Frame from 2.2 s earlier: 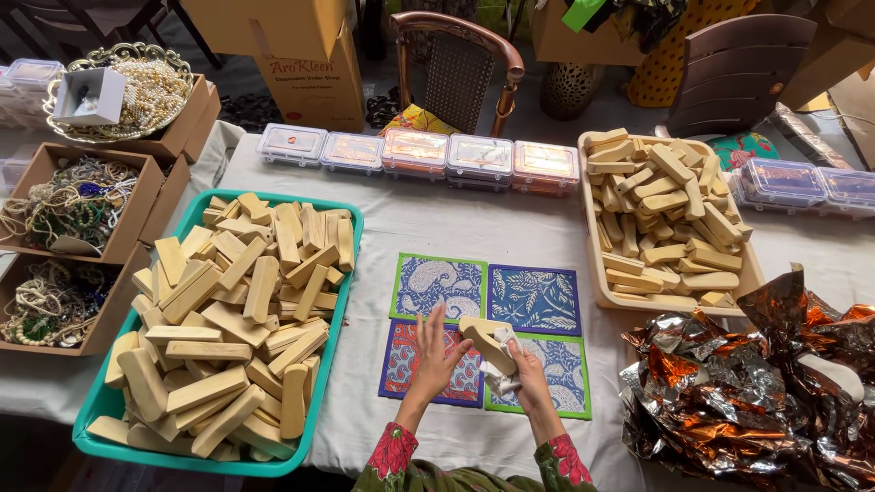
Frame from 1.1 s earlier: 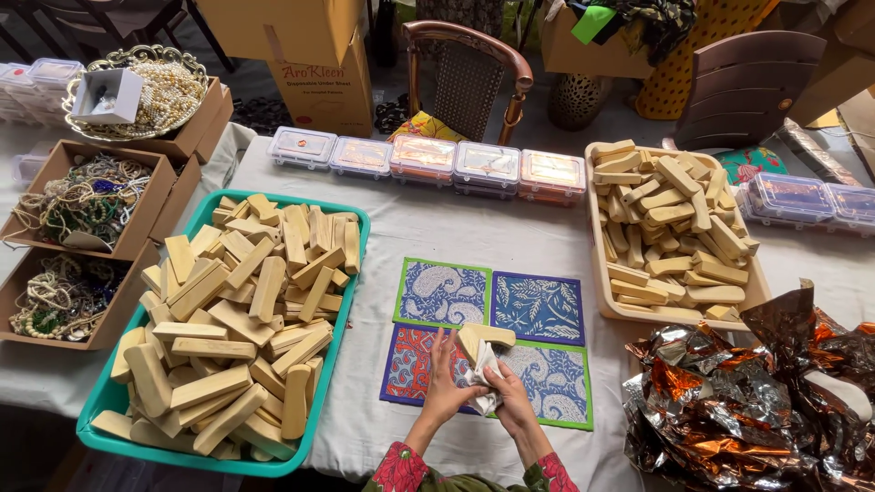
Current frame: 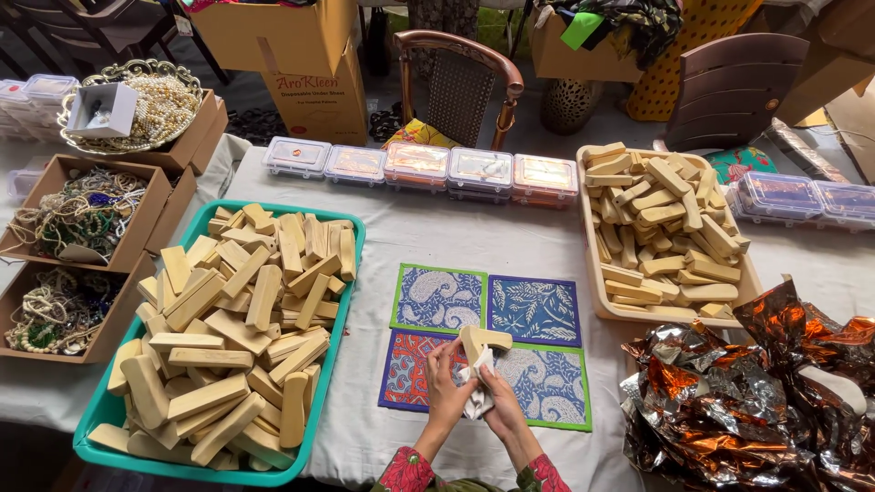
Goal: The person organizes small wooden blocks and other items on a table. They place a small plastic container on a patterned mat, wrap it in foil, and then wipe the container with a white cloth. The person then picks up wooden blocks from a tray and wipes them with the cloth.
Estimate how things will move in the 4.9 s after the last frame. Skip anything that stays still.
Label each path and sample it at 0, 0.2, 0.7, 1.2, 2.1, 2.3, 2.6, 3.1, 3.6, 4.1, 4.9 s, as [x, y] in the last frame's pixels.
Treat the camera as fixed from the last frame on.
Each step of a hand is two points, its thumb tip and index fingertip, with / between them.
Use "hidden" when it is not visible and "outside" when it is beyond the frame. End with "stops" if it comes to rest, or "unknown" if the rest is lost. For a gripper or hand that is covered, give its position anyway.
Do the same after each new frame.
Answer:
pale wooden block: [473, 350] [462, 357] [510, 375] [467, 353] [487, 338] [501, 335] [508, 329] [485, 323] [472, 344] stops
pale wooden block: [489, 339] [489, 339] [489, 339] [489, 339] [489, 339] [489, 339] [484, 339] [434, 333] [490, 370] [502, 363] [513, 369]
white cloth: [476, 384] [478, 387] [520, 366] [486, 379] [494, 373] [511, 374] [518, 370] [488, 351] [503, 350] [505, 356] [522, 351]
left hand: [482, 380]/[458, 340] [472, 377]/[441, 331] [504, 407]/[495, 356] [487, 389]/[456, 326] [500, 385]/[476, 329] [505, 375]/[478, 314] [479, 349]/[475, 328] [426, 341]/[421, 336] [497, 382]/[484, 357] [493, 387]/[484, 356] [496, 388]/[492, 359]
right hand: [490, 364]/[476, 356] [484, 368]/[474, 364] [532, 357]/[520, 347] [484, 375]/[479, 359] [500, 365]/[495, 354] [510, 366]/[508, 357] [527, 363]/[524, 357] [489, 367]/[490, 341] [521, 345]/[509, 333] [509, 353]/[497, 347] [530, 341]/[520, 337]

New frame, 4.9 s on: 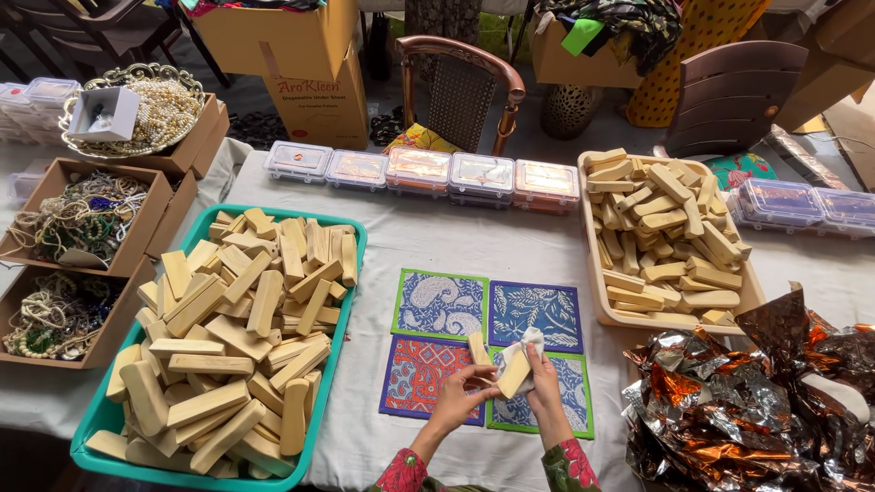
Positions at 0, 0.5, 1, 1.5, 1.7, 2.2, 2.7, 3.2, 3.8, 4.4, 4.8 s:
pale wooden block: [514, 373] [460, 355] [495, 373] [507, 371] [486, 352] [501, 369] [484, 360] [485, 356] [494, 354] [481, 364] [447, 363]
white cloth: [522, 355] [480, 373] [515, 352] [506, 358] [491, 375] [520, 362] [490, 373] [507, 361] [499, 372] [497, 359] [480, 356]
left hand: [497, 392]/[493, 363] [484, 385]/[453, 328] [497, 389]/[487, 367] [513, 404]/[496, 359] [499, 389]/[476, 343] [482, 370]/[483, 360] [498, 396]/[468, 340] [461, 348]/[463, 335] [501, 389]/[473, 344] [466, 358]/[458, 343] [431, 350]/[426, 335]
right hand: [531, 345]/[520, 341] [484, 369]/[476, 362] [528, 349]/[514, 339] [523, 354]/[497, 347] [508, 361]/[489, 353] [525, 353]/[512, 351] [498, 367]/[481, 360] [507, 358]/[499, 355] [509, 362]/[496, 353] [499, 365]/[492, 359] [472, 379]/[474, 346]

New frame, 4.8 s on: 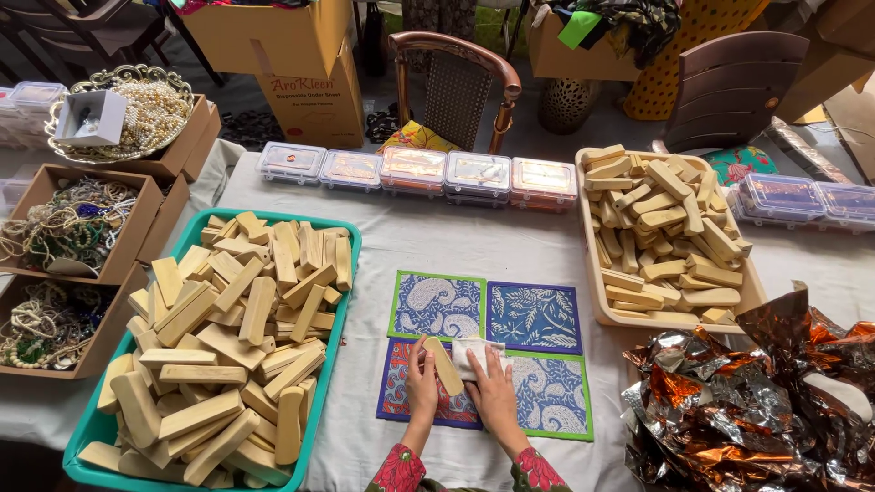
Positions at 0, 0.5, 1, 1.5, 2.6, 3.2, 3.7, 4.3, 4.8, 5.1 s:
pale wooden block: [489, 359] [500, 359] [485, 364] [509, 376] [502, 387] [469, 359] [497, 362] [494, 359] [502, 344] [495, 353]
pale wooden block: [443, 366] [459, 379] [455, 368] stops
white cloth: [477, 357] [503, 356] [508, 359] [507, 346] [520, 360] [588, 356] stops
left hand: [428, 351]/[423, 335] [468, 362]/[458, 337] [469, 356]/[464, 354] [501, 393]/[497, 376] [498, 405]/[486, 379] [456, 371]/[452, 368] [474, 375]/[474, 374] [476, 395]/[470, 375] [467, 391]/[462, 374] [461, 387]/[453, 363]
right hand: [470, 379]/[471, 346] [513, 368]/[507, 352] [535, 362]/[512, 350] [522, 349]/[523, 333] [533, 360]/[528, 356] [554, 358]/[588, 343] [495, 363]/[498, 351] [485, 371]/[505, 349] [489, 365]/[507, 333] [482, 376]/[496, 345]

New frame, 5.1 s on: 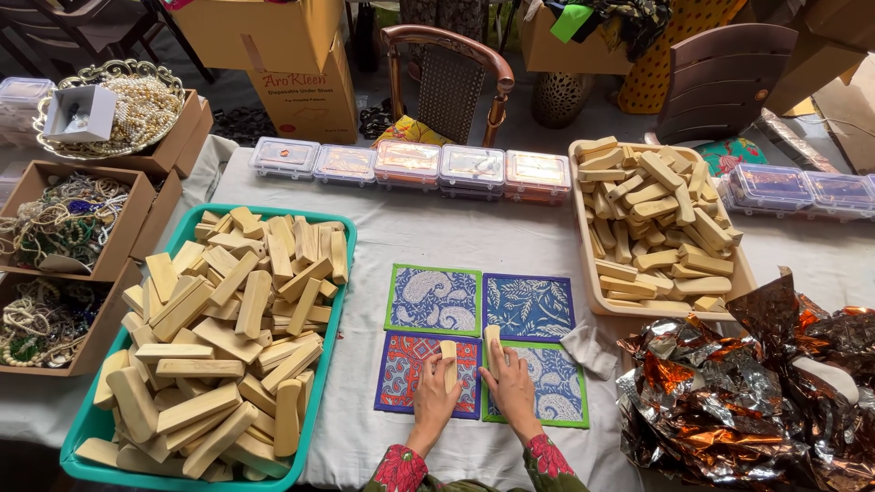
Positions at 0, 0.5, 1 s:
pale wooden block: [448, 365] [456, 339] [451, 344]
left hand: [459, 383]/[451, 358] [457, 354]/[464, 342] [453, 359]/[448, 341]

